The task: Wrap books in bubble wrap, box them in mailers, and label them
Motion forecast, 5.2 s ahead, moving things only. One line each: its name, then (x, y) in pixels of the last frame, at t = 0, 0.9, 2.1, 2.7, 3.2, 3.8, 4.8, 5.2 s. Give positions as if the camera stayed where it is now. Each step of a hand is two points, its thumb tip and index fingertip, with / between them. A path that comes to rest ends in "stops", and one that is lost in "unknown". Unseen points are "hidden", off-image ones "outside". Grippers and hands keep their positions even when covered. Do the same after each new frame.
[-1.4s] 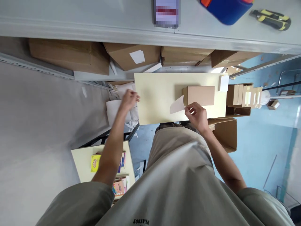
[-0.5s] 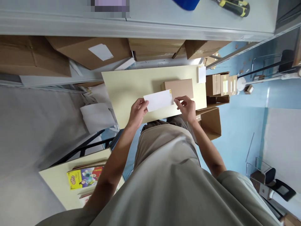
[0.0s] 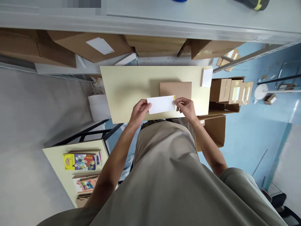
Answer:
white shipping label: (161, 104) (173, 94) (174, 93) (174, 93) (174, 94) (175, 91) (204, 90) (213, 89)
small sealed cardboard mailer box: (176, 91) (176, 91) (176, 91) (176, 91) (176, 91) (174, 100) (223, 101) (213, 90)
left hand: (152, 103)/(149, 105) (165, 92)/(164, 94) (177, 98)/(172, 88) (170, 106)/(173, 95) (159, 110)/(152, 96) (159, 102)/(158, 98) (221, 93)/(222, 87) (215, 88)/(216, 83)
right hand: (172, 99)/(175, 104) (183, 89)/(182, 93) (178, 97)/(180, 87) (174, 103)/(174, 93) (190, 104)/(191, 96) (189, 105)/(187, 101) (229, 113)/(221, 111) (214, 101)/(209, 101)

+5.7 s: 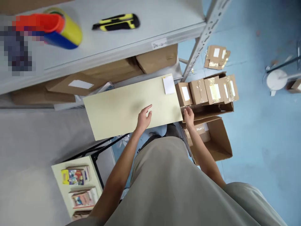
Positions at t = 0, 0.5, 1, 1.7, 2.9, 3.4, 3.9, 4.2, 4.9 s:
small pink book with tree cover: hidden hidden outside (77, 208) (75, 209) outside outside (28, 207) (17, 151)
left hand: (151, 111)/(153, 105) (98, 159)/(99, 152) (81, 212)/(83, 205) (91, 200)/(93, 197) (89, 201)/(90, 198) (67, 212)/(66, 209) (40, 219)/(58, 202) (47, 195)/(63, 180) (38, 147)/(62, 137)
right hand: (184, 108)/(185, 106) (115, 141)/(118, 131) (71, 202)/(76, 188) (90, 193)/(91, 192) (88, 192)/(88, 192) (67, 208)/(69, 208) (39, 215)/(41, 210) (58, 193)/(56, 186) (49, 141)/(63, 128)

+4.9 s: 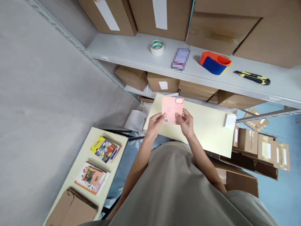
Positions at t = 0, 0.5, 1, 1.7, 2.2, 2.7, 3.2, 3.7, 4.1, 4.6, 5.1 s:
small pink book with tree cover: (173, 110) (171, 101) (175, 104) (179, 101) (174, 99) (180, 98) (177, 100) (175, 101) (173, 102) (170, 105) (178, 105)
left hand: (166, 113)/(168, 115) (168, 107)/(168, 108) (167, 106)/(167, 106) (176, 108)/(173, 104) (168, 103)/(167, 104) (165, 102)/(165, 101) (169, 104)/(167, 100) (166, 101)/(161, 101) (163, 103)/(163, 102) (158, 100)/(162, 106) (178, 112)/(182, 107)
right hand: (176, 113)/(175, 109) (175, 107)/(177, 99) (182, 103)/(177, 104) (181, 103)/(178, 102) (184, 102)/(182, 98) (185, 99)/(181, 101) (184, 101)/(183, 102) (183, 101)/(182, 101) (183, 101)/(182, 101) (181, 102)/(179, 108) (168, 108)/(170, 112)

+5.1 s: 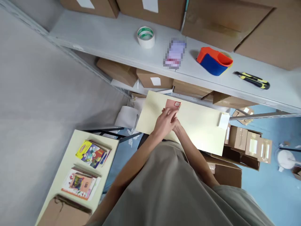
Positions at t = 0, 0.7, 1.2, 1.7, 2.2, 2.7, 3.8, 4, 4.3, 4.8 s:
small pink book with tree cover: (172, 108) (157, 106) stops
long white wrapping sheet: hidden (144, 108) (144, 108) (142, 107) (134, 106) (109, 104) (4, 85) (172, 98) (196, 118) (183, 126)
left hand: (173, 117)/(177, 111) (144, 114)/(145, 110) (134, 118)/(133, 115) (141, 115)/(140, 113) (133, 111)/(135, 110) (102, 102)/(102, 101) unknown
right hand: (162, 111)/(164, 115) (158, 107)/(161, 108) (134, 109)/(134, 109) (141, 113)/(142, 113) (134, 116)/(135, 110) (112, 98)/(111, 99) unknown

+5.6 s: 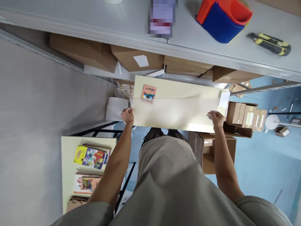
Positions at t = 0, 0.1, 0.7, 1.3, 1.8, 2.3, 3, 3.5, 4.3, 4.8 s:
small pink book with tree cover: (149, 94) (149, 94) (149, 94) (149, 92) (190, 99) (200, 114) (198, 114) (198, 112) (201, 112) (197, 112)
long white wrapping sheet: (173, 112) (173, 111) (172, 114) (171, 114) (171, 114) (176, 114) (179, 114) (171, 112) (171, 110) (166, 109)
left hand: (132, 109)/(132, 108) (131, 107)/(132, 106) (145, 111)/(138, 103) (156, 89)/(148, 87) (194, 95)/(187, 96) (200, 112)/(199, 113) (197, 111)/(196, 111) (196, 113)/(194, 110) (207, 120)/(203, 117) (199, 120)/(197, 120)
right hand: (210, 111)/(210, 112) (212, 111)/(212, 112) (203, 116)/(210, 113) (188, 123)/(192, 118) (196, 119)/(195, 118) (211, 119)/(209, 119) (211, 115)/(210, 117) (199, 118)/(197, 115) (204, 110)/(204, 113) (195, 99)/(197, 100)

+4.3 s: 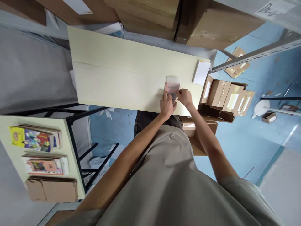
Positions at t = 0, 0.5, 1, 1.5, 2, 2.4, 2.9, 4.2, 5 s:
small pink book with tree cover: (172, 92) (166, 92) (160, 92) stops
long white wrapping sheet: (126, 87) (120, 85) (120, 85) (121, 89) (118, 90) stops
yellow and black utility knife: outside outside outside outside outside outside (178, 78) (154, 85) (153, 103)
left hand: (178, 102)/(174, 98) (165, 101)/(164, 102) (156, 102)/(156, 105) (156, 107)/(153, 110) outside outside (148, 95)/(150, 90) (148, 88)/(153, 80) (149, 89)/(153, 80)
right hand: (175, 90)/(177, 93) (164, 73)/(168, 76) (160, 80)/(162, 79) (166, 79)/(165, 75) outside outside (178, 86)/(178, 78) (153, 91)/(155, 80) (154, 109)/(155, 97)

